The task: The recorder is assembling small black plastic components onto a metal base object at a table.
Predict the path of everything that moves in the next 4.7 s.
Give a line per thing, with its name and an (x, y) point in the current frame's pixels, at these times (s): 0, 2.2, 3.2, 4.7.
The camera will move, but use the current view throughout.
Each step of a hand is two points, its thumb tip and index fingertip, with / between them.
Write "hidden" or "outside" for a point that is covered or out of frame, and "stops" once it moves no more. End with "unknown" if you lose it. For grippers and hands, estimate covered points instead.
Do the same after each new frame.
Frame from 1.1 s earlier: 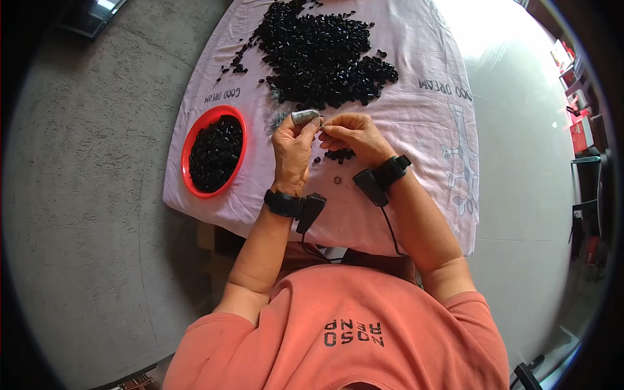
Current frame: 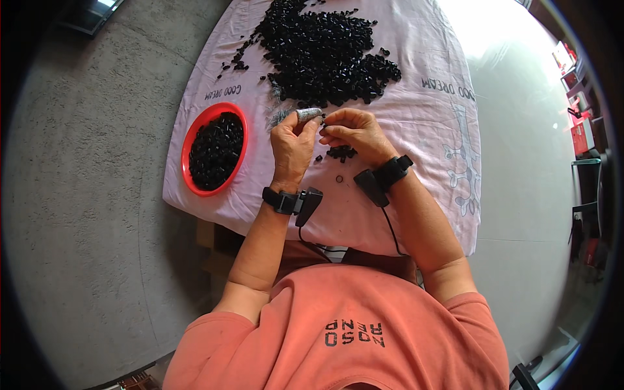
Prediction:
left hand: (317, 119)/(318, 115) (326, 133)/(324, 120) (324, 123)/(326, 118) (283, 131)/(280, 124)
right hand: (328, 128)/(323, 122) (330, 123)/(332, 116) (331, 122)/(324, 115) (342, 113)/(334, 106)

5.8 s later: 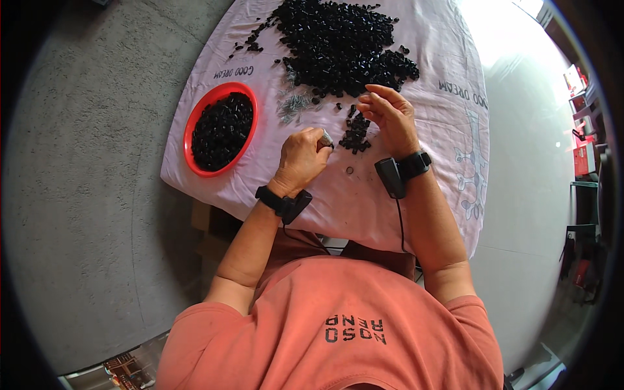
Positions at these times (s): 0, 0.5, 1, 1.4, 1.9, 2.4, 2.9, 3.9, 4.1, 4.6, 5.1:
small black plastic piece: (322, 134) (322, 134) (322, 134) (322, 134) (322, 134) (326, 133) (352, 112) (349, 109) (349, 110) (350, 108) (345, 113)
left hand: (327, 148)/(324, 144) (306, 126)/(310, 123) (345, 105)/(349, 101) (347, 110)/(348, 106) (316, 124)/(316, 120) (324, 135)/(320, 132) (323, 118)/(324, 112) (279, 121)/(281, 115) (291, 124)/(294, 118) (303, 128)/(306, 125) (336, 108)/(339, 105)
right hand: (375, 95)/(368, 86) (382, 91)/(377, 84) (379, 93)/(374, 84) (375, 93)/(369, 87) (374, 94)/(368, 88) (353, 108)/(347, 104) (354, 109)/(352, 112) (353, 109)/(348, 106) (353, 111)/(348, 107) (352, 111)/(346, 106) (347, 114)/(346, 107)

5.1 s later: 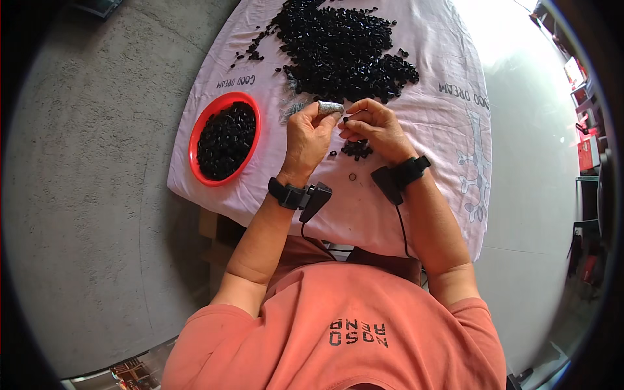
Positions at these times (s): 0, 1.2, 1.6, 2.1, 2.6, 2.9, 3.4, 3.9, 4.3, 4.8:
small black plastic piece: (323, 130) (323, 130) (323, 130) (323, 130) (323, 131) (326, 127) (331, 123) (337, 123) stops
left hand: (337, 115)/(341, 112) (338, 118)/(340, 115) (338, 117)/(340, 114) (307, 115)/(309, 113) (322, 135)/(320, 128) (328, 134)/(326, 128) (329, 128)/(328, 123) (334, 127)/(334, 120) (331, 127)/(332, 121) (337, 127)/(338, 121)
right hand: (349, 121)/(348, 114) (347, 123)/(344, 118) (349, 120)/(343, 119) (352, 118)/(346, 121) (352, 119)/(346, 121) (349, 121)/(343, 124) (346, 125)/(340, 128) (344, 126)/(339, 129) (342, 128)/(336, 126) (343, 128)/(339, 119)

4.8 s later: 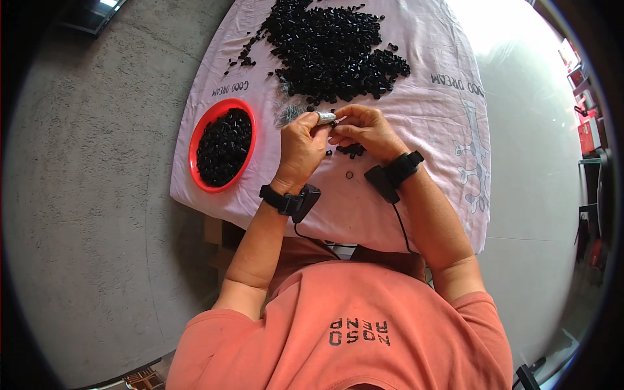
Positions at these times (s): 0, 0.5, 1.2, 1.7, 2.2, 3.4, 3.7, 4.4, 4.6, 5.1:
small black plastic piece: (329, 152) (329, 152) (329, 152) (329, 152) (329, 152) (329, 152) (329, 152) (311, 141) (320, 139) (342, 119)
left hand: (330, 127)/(330, 120) (332, 132)/(330, 120) (330, 128)/(332, 120) (228, 142)/(222, 137) (237, 139)/(244, 130) (304, 144)/(306, 139) (325, 144)/(323, 138) (316, 140)/(318, 134) (323, 138)/(324, 133) (283, 131)/(283, 128)
right hand: (336, 127)/(331, 118) (338, 124)/(328, 115) (338, 129)/(332, 118) (379, 87)/(370, 80) (397, 104)/(392, 97) (382, 112)/(377, 103) (382, 112)/(377, 102) (361, 113)/(356, 107) (335, 134)/(332, 134) (355, 117)/(348, 115)

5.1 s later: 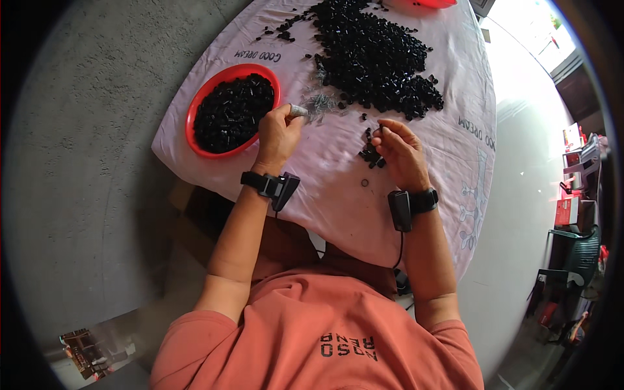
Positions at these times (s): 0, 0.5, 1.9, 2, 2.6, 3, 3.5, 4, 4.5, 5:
small black plastic piece: (380, 128) (373, 129) (369, 130) (370, 130) (365, 134) (362, 138) (367, 134) (370, 130) (376, 128) (391, 121)
left hand: (307, 116)/(308, 114) (317, 126)/(314, 123) (316, 128)/(313, 125) (317, 127)/(314, 124) (353, 125)/(357, 121) (350, 129)/(356, 122) (357, 126)/(362, 118) (360, 123)/(366, 117) (372, 121)/(380, 116) (353, 151)/(362, 145)
right hand: (387, 130)/(381, 125) (378, 132)/(372, 128) (371, 132)/(364, 127) (371, 132)/(363, 127) (365, 136)/(357, 129) (361, 138)/(355, 135) (366, 134)/(360, 135) (371, 131)/(363, 129) (374, 130)/(368, 127) (392, 122)/(386, 118)

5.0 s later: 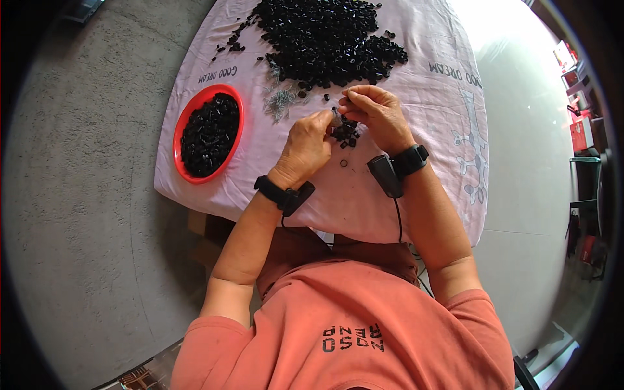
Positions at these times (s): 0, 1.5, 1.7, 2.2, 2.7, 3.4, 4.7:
small black plastic piece: (346, 94) (372, 77) (373, 77) (367, 80) (346, 91) (337, 97) (335, 101)
left hand: (325, 135)/(331, 126) (323, 96)/(329, 86) (335, 90)/(338, 83) (343, 95)/(340, 91) (332, 91)/(337, 92) (330, 90)/(333, 89) (327, 94)/(327, 91)
right hand: (353, 93)/(346, 91) (377, 78)/(371, 71) (378, 77)/(372, 71) (372, 79)/(365, 73) (350, 91)/(342, 87) (342, 98)/(335, 98) (340, 101)/(336, 98)

